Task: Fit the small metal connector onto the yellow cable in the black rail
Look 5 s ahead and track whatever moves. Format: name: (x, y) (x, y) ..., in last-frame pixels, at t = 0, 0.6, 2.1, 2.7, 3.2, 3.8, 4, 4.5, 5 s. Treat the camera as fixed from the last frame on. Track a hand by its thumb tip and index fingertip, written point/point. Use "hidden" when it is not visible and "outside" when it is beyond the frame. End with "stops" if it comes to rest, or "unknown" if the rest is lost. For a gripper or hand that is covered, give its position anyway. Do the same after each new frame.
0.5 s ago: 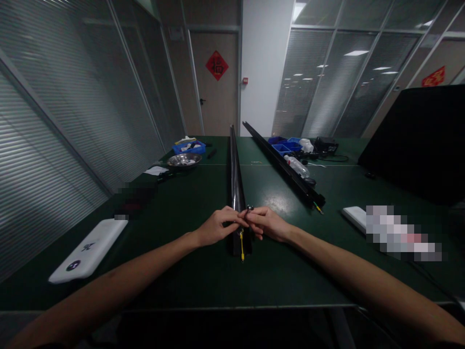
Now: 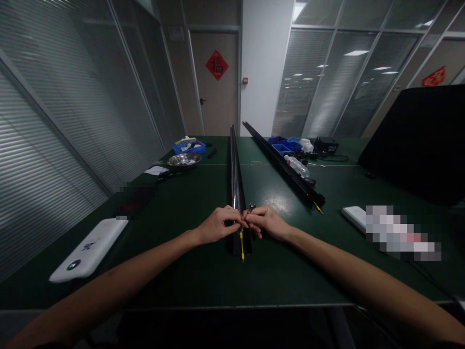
right hand: (245, 218)/(251, 228) (245, 218)/(242, 218) (248, 215)/(246, 223) stops

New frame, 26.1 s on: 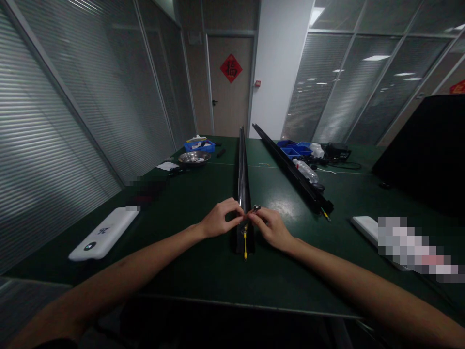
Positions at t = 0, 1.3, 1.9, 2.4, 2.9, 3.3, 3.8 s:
left hand: (244, 219)/(244, 220) (238, 208)/(242, 198) (238, 209)/(242, 198) (238, 209)/(242, 200) (238, 210)/(244, 202) (238, 211)/(243, 205) (240, 206)/(234, 215)

